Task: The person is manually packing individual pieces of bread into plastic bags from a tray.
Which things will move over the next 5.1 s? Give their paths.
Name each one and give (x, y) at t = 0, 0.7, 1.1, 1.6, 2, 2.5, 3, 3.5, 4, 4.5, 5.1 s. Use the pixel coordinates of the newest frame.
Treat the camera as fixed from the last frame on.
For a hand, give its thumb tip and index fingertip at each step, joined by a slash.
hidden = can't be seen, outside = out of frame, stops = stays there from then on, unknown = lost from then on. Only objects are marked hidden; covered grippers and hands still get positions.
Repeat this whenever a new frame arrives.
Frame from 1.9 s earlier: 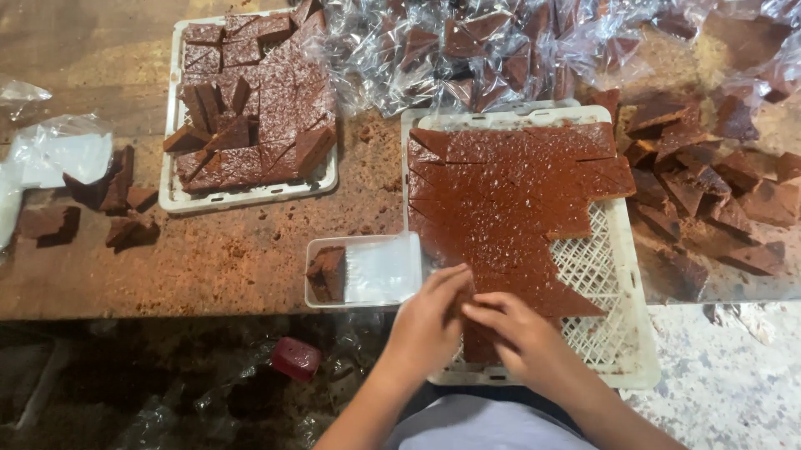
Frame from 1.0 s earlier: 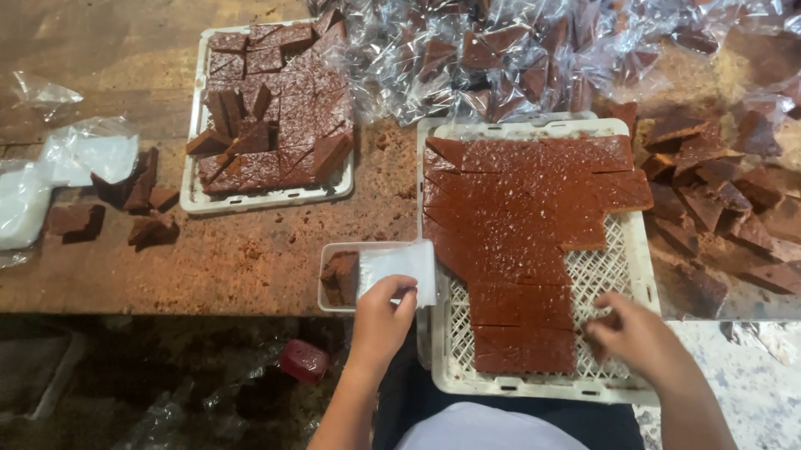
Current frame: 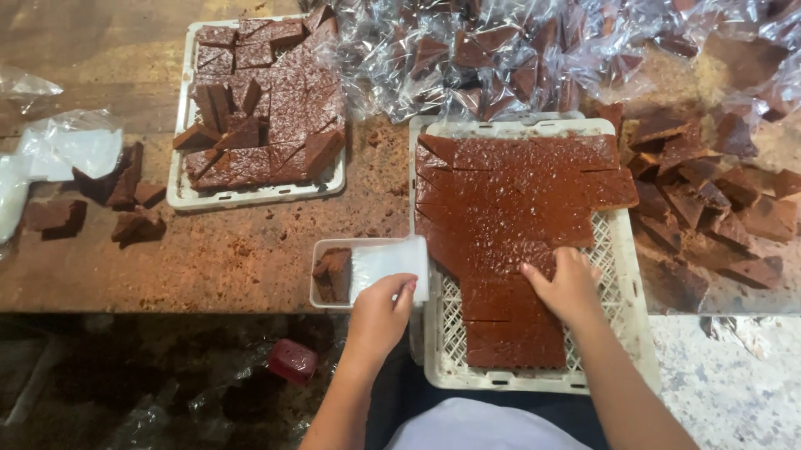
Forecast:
brown bread wedge: hidden (509, 294) (456, 260) hidden hidden hidden hidden hidden hidden hidden hidden
brown bread wedge: hidden (523, 265) (523, 265) (525, 263) (479, 263) (524, 260) hidden hidden hidden hidden hidden
brown bread wedge: hidden hidden hidden hidden hidden hidden (536, 284) (473, 300) (559, 44) hidden hidden
brown bread wedge: hidden hidden hidden hidden hidden hidden (526, 308) (526, 308) (526, 308) (503, 288) hidden
clear plastic bag: (390, 267) (388, 265) (453, 251) hidden hidden hidden hidden hidden hidden hidden hidden
clear plastic bag: hidden hidden hidden (391, 268) (421, 263) (529, 269) hidden hidden hidden hidden hidden
left hand: (411, 283)/(414, 280) (411, 282)/(416, 281) (483, 310)/(494, 274) (415, 284)/(411, 280) (433, 302)/(446, 266) (454, 289)/(466, 287) (417, 282)/(413, 288) (457, 313)/(469, 270) (407, 294)/(414, 278) (443, 305)/(455, 268) (412, 290)/(410, 288)
right hand: (531, 265)/(550, 266) (530, 318)/(500, 286) (480, 304)/(469, 296) (509, 287)/(522, 250) (502, 284)/(496, 254) (558, 291)/(533, 270) (543, 304)/(556, 303) (494, 324)/(473, 293) (553, 283)/(588, 217) (527, 317)/(511, 278) (510, 291)/(517, 286)

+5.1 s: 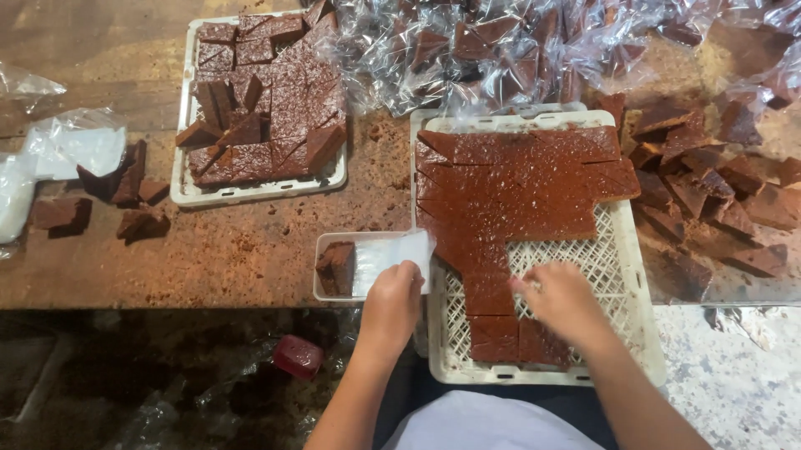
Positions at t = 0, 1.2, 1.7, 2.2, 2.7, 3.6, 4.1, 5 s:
brown bread wedge: (488, 300) (477, 281) hidden hidden hidden hidden hidden hidden
brown bread wedge: hidden hidden (446, 337) (463, 276) (479, 265) hidden hidden hidden
brown bread wedge: hidden hidden (494, 330) (494, 330) (494, 330) (490, 297) (506, 287) hidden
brown bread wedge: hidden hidden (486, 347) (486, 347) (486, 347) (486, 347) (501, 335) (528, 314)
clear plastic bag: hidden hidden (396, 261) (403, 258) (455, 239) hidden hidden hidden
left hand: (417, 284)/(414, 281) (461, 297)/(474, 256) (413, 283)/(415, 267) (411, 279)/(421, 250) (472, 316)/(494, 274) (440, 305)/(453, 263) (491, 326)/(514, 311) (483, 317)/(490, 300)
right hand: (514, 284)/(520, 279) (520, 317)/(492, 281) (492, 281)/(499, 234) (466, 299)/(455, 283) (483, 290)/(484, 266) (515, 315)/(511, 295) (518, 297)/(501, 276) (556, 336)/(544, 305)

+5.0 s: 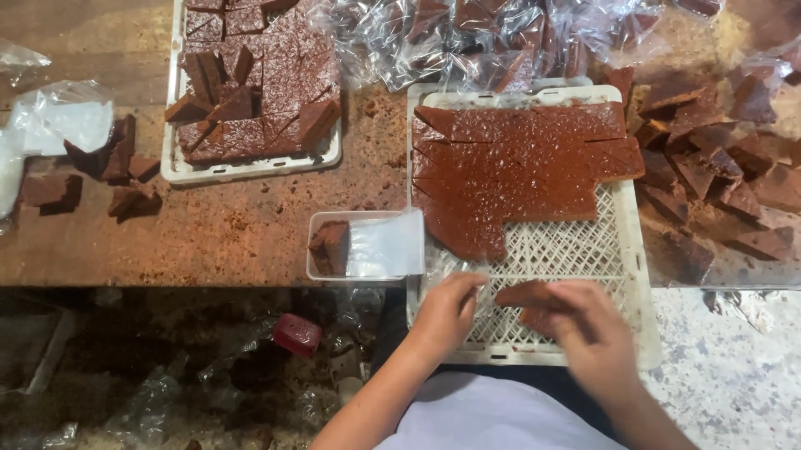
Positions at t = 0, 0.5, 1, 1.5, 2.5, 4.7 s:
brown bread wedge: (526, 295) (556, 173) hidden hidden hidden hidden
brown bread wedge: hidden (560, 310) (586, 279) (535, 276) hidden hidden
brown bread wedge: (536, 321) (536, 321) (536, 321) (536, 321) (460, 224) hidden
clear plastic bag: (453, 270) (567, 161) hidden hidden hidden hidden
clear plastic bag: hidden hidden (474, 287) (528, 288) hidden hidden
left hand: (480, 297)/(488, 280) (510, 303)/(490, 279) (483, 286)/(491, 267) (484, 287)/(507, 278) (467, 291)/(494, 268) unknown
right hand: (554, 317)/(543, 286) (590, 278)/(593, 231) (580, 302)/(599, 282) (547, 273)/(545, 236) (487, 258)/(478, 237) (535, 238)/(578, 182)

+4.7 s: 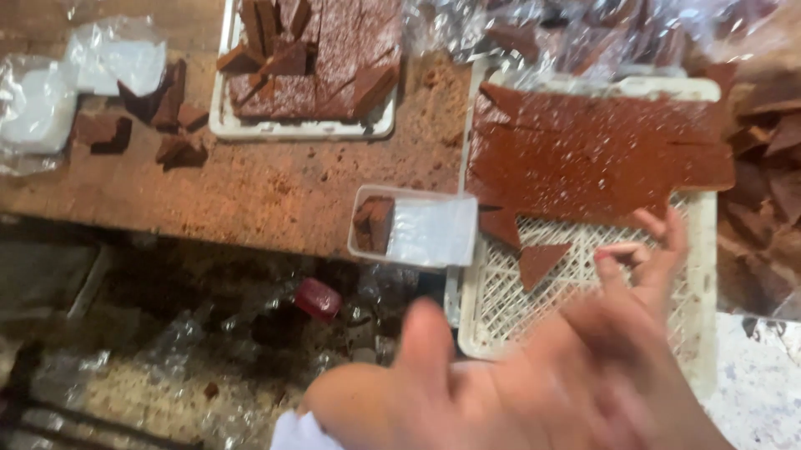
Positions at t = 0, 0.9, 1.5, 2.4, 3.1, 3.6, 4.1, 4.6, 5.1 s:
brown bread wedge: (539, 262) (537, 230) (534, 134) hidden hidden hidden hidden hidden hidden
brown bread wedge: (501, 226) (501, 226) (501, 226) (520, 255) (562, 224) hidden hidden hidden hidden
brown bread wedge: (710, 164) (710, 164) (710, 164) (710, 164) (710, 164) (694, 165) (695, 160) (640, 173) (640, 173)
brown bread wedge: hidden hidden hidden hidden hidden (673, 179) (673, 179) (567, 267) (587, 247)
clear plastic bag: hidden (432, 230) (536, 147) hidden hidden hidden hidden hidden hidden
clear plastic bag: hidden hidden (434, 230) (500, 222) (577, 246) hidden hidden hidden hidden
right hand: (604, 255)/(667, 202) (548, 260)/(546, 234) (546, 224)/(535, 202) (533, 295)/(513, 267) (595, 251)/(584, 220) (709, 168)/(728, 166) (700, 172)/(729, 163) (586, 271)/(590, 256) (603, 255)/(608, 245)

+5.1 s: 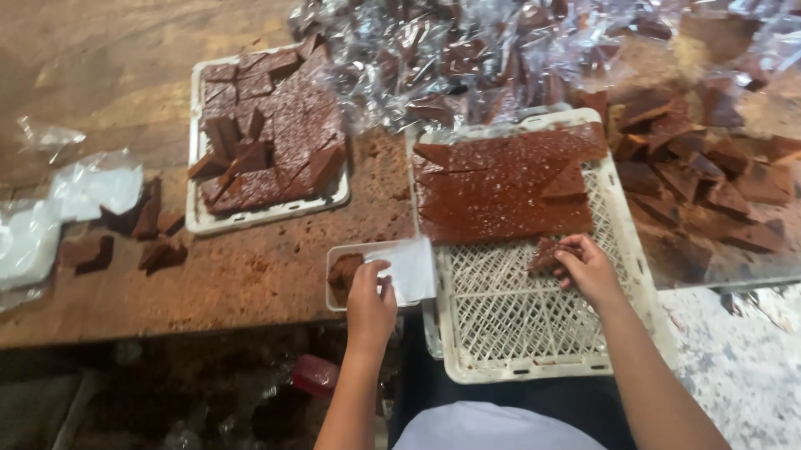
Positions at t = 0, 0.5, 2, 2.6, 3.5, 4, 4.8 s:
brown bread wedge: (566, 183) (566, 183) (566, 183) (521, 212) (447, 262) (509, 226) hidden
brown bread wedge: (547, 256) (545, 261) (462, 259) (497, 140) hidden hidden hidden
brown bread wedge: hidden hidden hidden hidden (569, 167) (569, 167) (446, 261)
clear plastic bag: (400, 269) (406, 267) (411, 256) (500, 145) hidden hidden hidden
clear plastic bag: hidden hidden hidden (405, 264) (429, 255) (511, 238) hidden
left hand: (385, 281)/(387, 269) (381, 274)/(382, 262) (413, 258)/(427, 241) (433, 277)/(432, 263) (447, 285)/(450, 237) (464, 290)/(472, 276) (435, 283)/(439, 240)
right hand: (560, 260)/(563, 250) (560, 263)/(563, 253) (489, 263)/(474, 247) (540, 205)/(524, 151) (489, 276)/(459, 260) (528, 237)/(503, 212) (493, 285)/(452, 263)

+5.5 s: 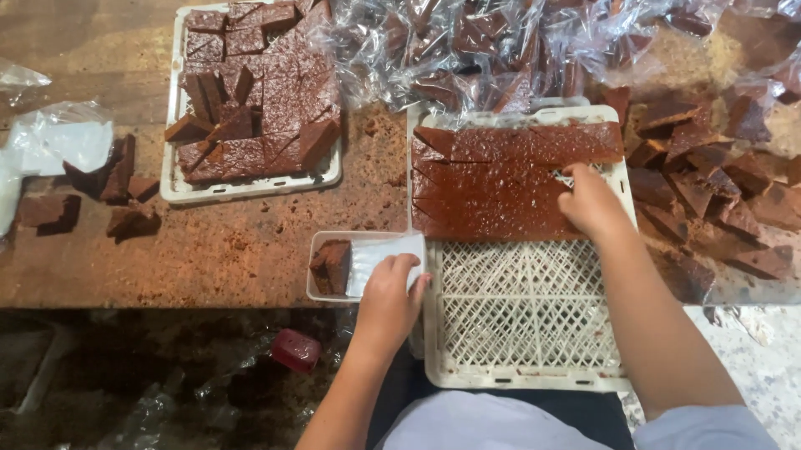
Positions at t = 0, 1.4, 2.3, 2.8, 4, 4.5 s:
brown bread wedge: (566, 190) (529, 222) hidden hidden hidden hidden
brown bread wedge: (581, 222) (581, 222) (476, 254) (503, 230) hidden hidden
brown bread wedge: hidden hidden (441, 232) (441, 232) (480, 260) (547, 286)
clear plastic bag: hidden hidden (410, 257) (510, 234) hidden hidden
clear plastic bag: hidden hidden hidden hidden (435, 242) (449, 254)
left hand: (415, 280)/(417, 268) (442, 266)/(452, 268) (425, 295)/(431, 247) (454, 289)/(458, 264) (430, 270)/(437, 251) (502, 332)/(496, 296)
right hand: (559, 203)/(560, 179) (545, 244)/(528, 233) (525, 276)/(495, 251) (532, 278)/(502, 263) (502, 287)/(488, 269) (559, 312)/(551, 287)

